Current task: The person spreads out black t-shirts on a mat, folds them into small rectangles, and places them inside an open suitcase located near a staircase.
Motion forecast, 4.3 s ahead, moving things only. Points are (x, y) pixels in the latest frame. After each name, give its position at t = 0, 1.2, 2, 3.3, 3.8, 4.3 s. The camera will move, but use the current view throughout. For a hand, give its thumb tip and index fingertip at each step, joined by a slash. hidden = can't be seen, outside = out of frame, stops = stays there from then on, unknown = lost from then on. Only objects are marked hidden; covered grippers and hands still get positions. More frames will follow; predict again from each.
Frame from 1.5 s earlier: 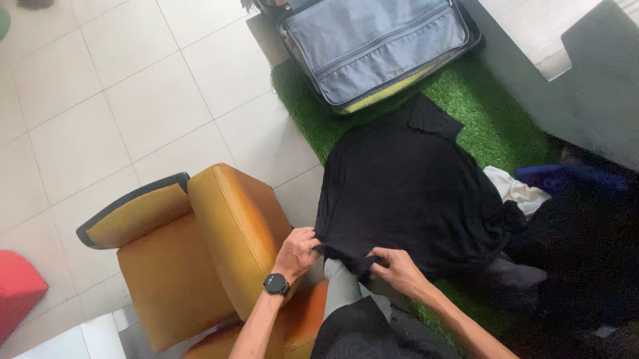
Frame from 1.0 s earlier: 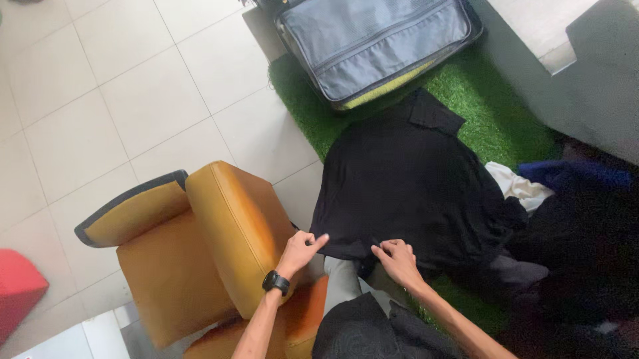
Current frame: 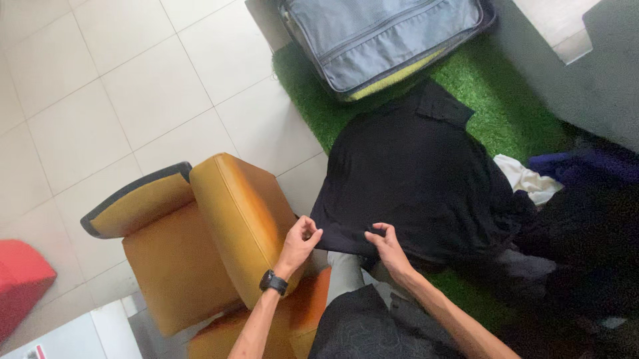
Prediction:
left hand: (321, 231)/(313, 231) (306, 238)/(308, 237) (314, 245)/(311, 241) (319, 223)/(311, 206) (315, 221)/(299, 208) (318, 214)/(309, 210)
right hand: (368, 236)/(374, 228) (356, 262)/(353, 257) (365, 259)/(363, 252) (365, 239)/(375, 235) (355, 241)/(365, 234) (425, 138)/(430, 135)

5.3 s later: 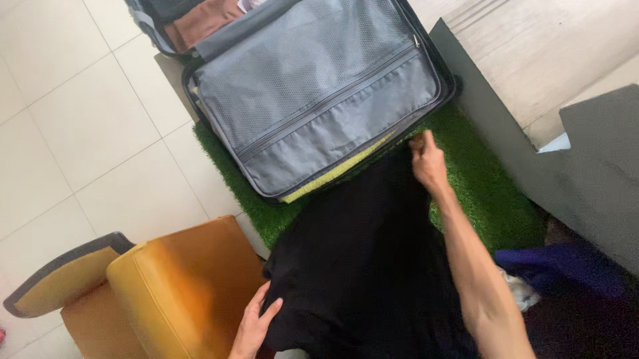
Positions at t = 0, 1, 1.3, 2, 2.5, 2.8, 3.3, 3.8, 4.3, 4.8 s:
black t-shirt: (364, 269) (390, 256) (386, 251) (380, 263) (382, 262) (385, 268) (389, 261) (383, 267) stops
left hand: (281, 301)/(277, 282) (295, 249)/(286, 222) (289, 256)/(286, 223) (299, 231)/(288, 215) (322, 193)/(313, 190) (317, 195)/(305, 193) (297, 249)/(287, 242) (276, 248)/(269, 244) (279, 289)/(273, 259) (276, 278)/(282, 268)
right hand: (413, 144)/(416, 137) outside/(369, 339) outside/(374, 353) (378, 214)/(377, 206) (369, 166)/(376, 161) (364, 193)/(374, 170) (332, 350)/(339, 323) (314, 355)/(321, 333) outside outside

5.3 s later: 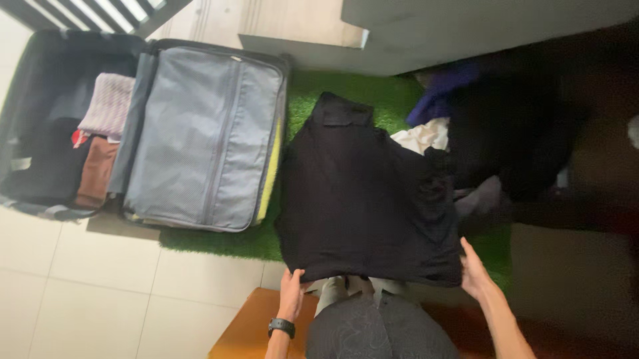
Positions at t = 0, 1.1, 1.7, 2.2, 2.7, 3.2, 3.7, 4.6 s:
black t-shirt: (362, 201) (370, 196) (363, 194) (361, 190) (358, 192) (361, 188) (375, 205) (366, 181)
left hand: (300, 270)/(302, 264) (286, 261)/(279, 264) (298, 256)/(300, 255) (295, 266)/(286, 273) (304, 266)/(295, 260) (293, 270)/(286, 271) (284, 277)/(278, 279) (270, 211)/(263, 203)
right hand: (461, 237)/(447, 249) (521, 244)/(528, 246) (461, 196)/(474, 190) (488, 181)/(500, 176) (482, 221)/(489, 227) (468, 242)/(472, 240) (486, 297)/(508, 294) (505, 195)/(507, 187)

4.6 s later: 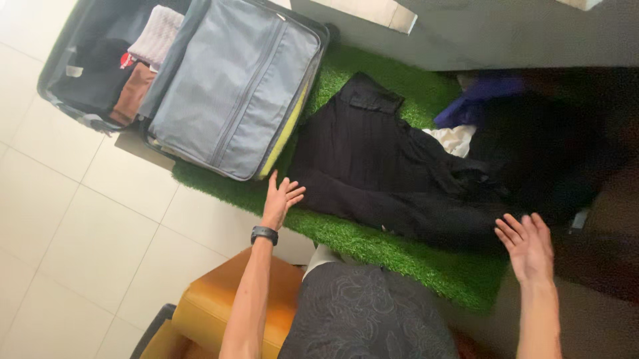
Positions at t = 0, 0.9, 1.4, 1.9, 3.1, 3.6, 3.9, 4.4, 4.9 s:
black t-shirt: (384, 175) (381, 172) (391, 164) (427, 160) (396, 152) (391, 155) (389, 156) (397, 149) (401, 156)
left hand: (285, 182)/(280, 173) (264, 192)/(263, 195) (332, 199)/(318, 184) (350, 195)/(320, 173) (346, 125)/(340, 116) (367, 88)/(361, 77) (367, 85)/(365, 81) (359, 88)/(360, 82) (346, 121)/(349, 110)
right hand: (527, 221)/(533, 214) (406, 235)/(410, 229) (491, 179)/(503, 170) (575, 153)/(582, 158) (433, 107)/(434, 100) (396, 96)/(400, 91) (398, 87)/(404, 85) (389, 111)/(389, 103) (431, 135)/(433, 122)

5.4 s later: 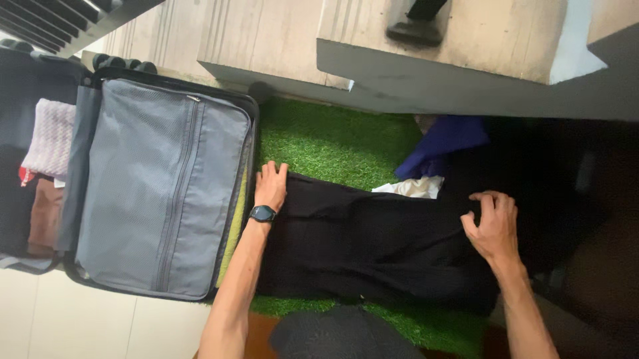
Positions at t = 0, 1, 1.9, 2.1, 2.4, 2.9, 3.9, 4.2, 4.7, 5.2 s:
black t-shirt: (374, 244) (373, 272) (362, 275) (361, 268) (361, 271) (365, 269) (361, 263) (315, 227) (310, 212) (316, 217)
left hand: (282, 178)/(286, 163) (267, 254)/(273, 246) (272, 228)/(267, 220) (264, 224)/(259, 215) (269, 227)/(262, 218) (285, 263)/(272, 230) (274, 311)/(269, 295) (286, 298)/(266, 283) (251, 289)/(246, 285) (237, 300)/(229, 299)
right hand: (468, 213)/(474, 196) (484, 267)/(481, 257) (457, 246)/(466, 238) (476, 252)/(481, 248) (470, 256)/(482, 253) (451, 284)/(471, 250) (451, 225)/(440, 206) (337, 148)/(324, 118) (328, 291)/(334, 296) (321, 304)/(327, 308)

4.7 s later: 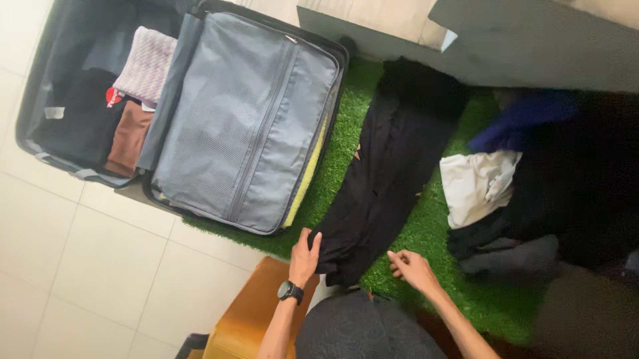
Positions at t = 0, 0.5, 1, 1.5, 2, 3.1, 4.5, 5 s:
black t-shirt: (387, 170) (390, 177) (390, 182) (392, 183) (384, 181) (389, 167) (394, 174) (398, 174)
left hand: (319, 235)/(311, 232) (303, 244)/(294, 243) (330, 260)/(325, 250) (344, 269)/(342, 260) (360, 235)/(358, 224) (369, 220)/(369, 211) (374, 210)/(370, 201) (375, 209)/(372, 197)
right hand: (391, 251)/(394, 259) (379, 265)/(384, 270) (366, 286)/(374, 278) (362, 281)/(370, 279) (370, 161)/(381, 159) (384, 66)/(390, 66) (410, 85)/(415, 83) (423, 73)/(427, 81)

